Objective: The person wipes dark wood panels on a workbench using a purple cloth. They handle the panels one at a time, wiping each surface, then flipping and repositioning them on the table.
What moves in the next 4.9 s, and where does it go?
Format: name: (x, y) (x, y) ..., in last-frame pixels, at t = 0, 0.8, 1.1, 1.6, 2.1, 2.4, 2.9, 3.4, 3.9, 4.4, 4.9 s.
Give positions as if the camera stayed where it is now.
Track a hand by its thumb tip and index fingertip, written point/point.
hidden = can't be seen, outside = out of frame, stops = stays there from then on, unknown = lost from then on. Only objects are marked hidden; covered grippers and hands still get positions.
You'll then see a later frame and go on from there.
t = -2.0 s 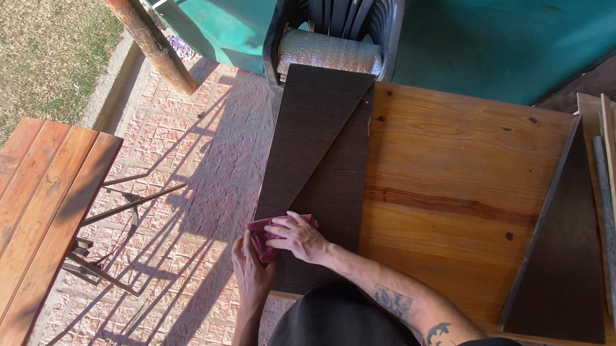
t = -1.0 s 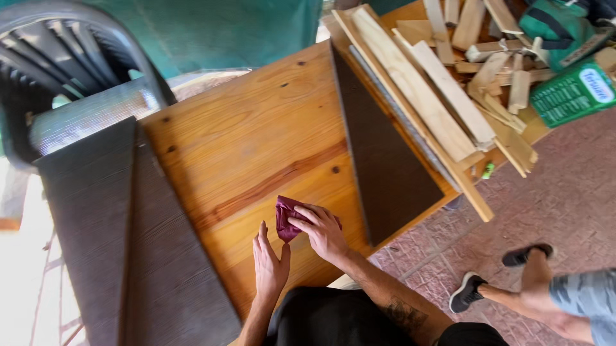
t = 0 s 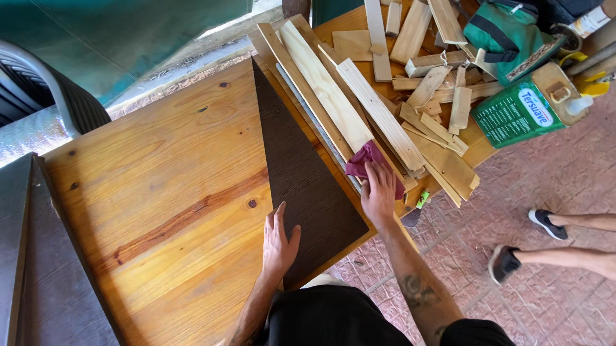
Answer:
dark triangular wood panel: (12, 231) (12, 231) (12, 231) (12, 231) (12, 231) (14, 252) outside outside (96, 168) (200, 165) (218, 176)
left hand: (298, 228)/(284, 203) (210, 290)/(194, 276) (123, 345)/(107, 334) outside outside outside outside outside (68, 191)/(57, 191) (179, 177)/(168, 178) (199, 179)/(187, 182)
right hand: (366, 179)/(365, 161) (232, 263)/(222, 251) (134, 322)/(122, 310) outside (2, 282)/(3, 256) (15, 260)/(47, 236) outside/(14, 250) outside (101, 158)/(133, 133) (222, 149)/(235, 137) (231, 156)/(248, 151)

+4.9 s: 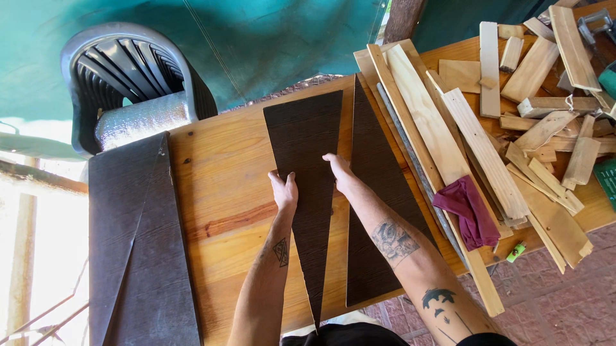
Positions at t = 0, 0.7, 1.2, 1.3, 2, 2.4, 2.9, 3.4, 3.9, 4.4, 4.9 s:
purple cloth: (468, 210) (468, 210) (468, 210) (468, 210) (468, 210) (468, 210) (468, 210) (449, 194) (446, 199) (331, 251) (242, 283)
dark triangular wood panel: (308, 173) (314, 165) (317, 162) (318, 162) (324, 159) stops
dark triangular wood panel: (380, 197) (380, 197) (378, 212) stops
left hand: (292, 172)/(280, 172) (297, 169)/(288, 164) (315, 182)/(287, 161) (317, 181)/(289, 161) (324, 178)/(293, 158) (315, 181)/(292, 163) (351, 253)/(346, 231) (366, 251)/(371, 238) (352, 256)/(358, 245) (298, 283)/(293, 263) (209, 315)/(200, 296)
right hand: (322, 157)/(335, 156) (325, 152)/(340, 152) (358, 161)/(375, 143) (357, 166)/(377, 147) (357, 180)/(373, 154) (357, 182)/(367, 160) (360, 247)/(358, 234) (449, 212)/(475, 193) (456, 217)/(462, 205) (336, 270)/(335, 254) (237, 301)/(231, 286)

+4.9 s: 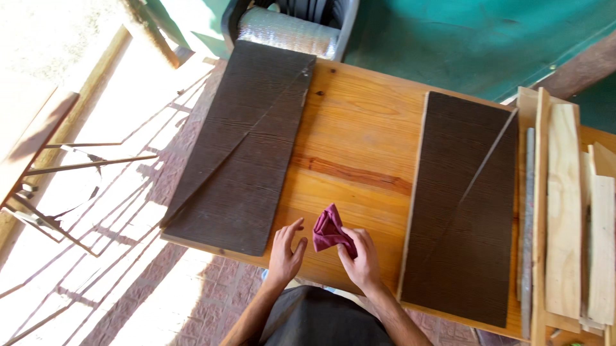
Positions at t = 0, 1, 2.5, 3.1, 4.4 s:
purple cloth: (331, 230) (213, 179) (259, 135) (298, 87) (279, 150)
left hand: (303, 240)/(303, 220) (205, 194)/(203, 177) (261, 197)/(256, 155) stops
right hand: (341, 244)/(342, 229) (215, 213)/(203, 194) (270, 147)/(253, 135) (307, 98)/(295, 86) (291, 160)/(275, 153)

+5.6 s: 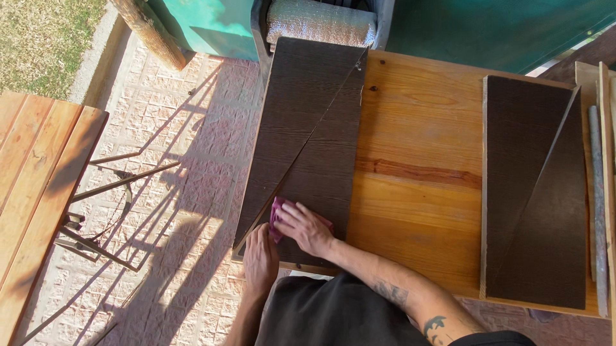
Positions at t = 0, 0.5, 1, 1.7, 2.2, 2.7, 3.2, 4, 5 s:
purple cloth: (282, 218) (294, 206) (317, 224) (335, 240) (452, 226) (597, 248) outside outside outside
left hand: (270, 237)/(270, 226) (271, 239)/(267, 223) (278, 239)/(272, 225) (293, 233)/(285, 219) (409, 237)/(405, 217) (552, 258)/(546, 234) (565, 256)/(552, 233) (492, 258)/(485, 238) (309, 210)/(303, 190)
right hand: (292, 229)/(274, 223) (306, 219)/(289, 209) (329, 238)/(311, 229) (340, 251)/(328, 243) (455, 240)/(450, 226) (594, 263)/(603, 249) (610, 259)/outside (550, 264)/(542, 243) (346, 208)/(344, 190)

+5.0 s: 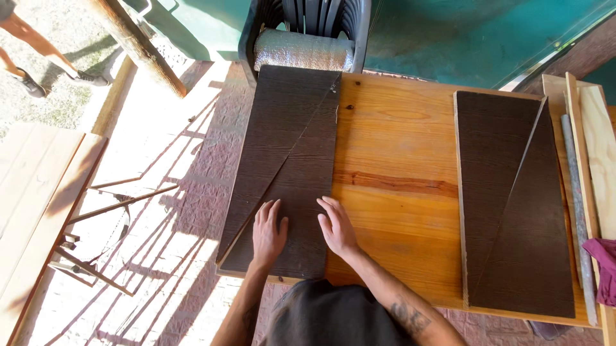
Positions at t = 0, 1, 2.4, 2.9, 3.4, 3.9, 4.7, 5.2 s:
dark triangular wood panel: (296, 207) (304, 209) (407, 234) (423, 231) (426, 234) (427, 233) stops
left hand: (287, 219)/(280, 199) (294, 190)/(281, 184) (388, 196)/(387, 184) (404, 198)/(403, 186) (405, 197)/(404, 186) (404, 200)/(398, 192) (440, 206)/(440, 184) (466, 275)/(464, 253)
right hand: (320, 214)/(318, 197) (317, 214)/(337, 189) (444, 226)/(448, 220) (459, 232)/(461, 221) (459, 230)/(459, 222) (462, 231)/(461, 221) (461, 234)/(459, 221) (483, 280)/(475, 265)

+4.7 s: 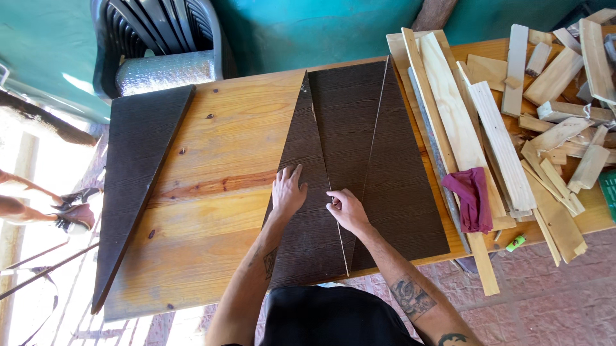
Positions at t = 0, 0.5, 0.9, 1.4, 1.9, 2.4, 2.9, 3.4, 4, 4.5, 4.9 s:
purple cloth: (469, 197) (469, 197) (469, 197) (463, 185) (415, 209) (294, 221) (155, 246) (140, 227) (102, 235) (113, 205) (93, 229)
left hand: (306, 184)/(301, 164) (320, 245)/(316, 225) (339, 245)/(337, 225) (377, 234)/(380, 213) (356, 235)/(354, 214) (273, 242)/(265, 224) (150, 260)/(142, 243) (134, 228)/(92, 207) (140, 248)/(95, 232) (131, 255)/(89, 240) (132, 252)/(87, 241)
right hand: (329, 205)/(326, 194) (335, 245)/(328, 233) (363, 235)/(359, 222) (458, 201)/(476, 187) (423, 228)/(426, 215) (310, 232)/(302, 219) (173, 253)/(159, 243) (153, 239)/(143, 228) (120, 238)/(102, 234) (128, 204)/(107, 204) (111, 227)/(84, 234)

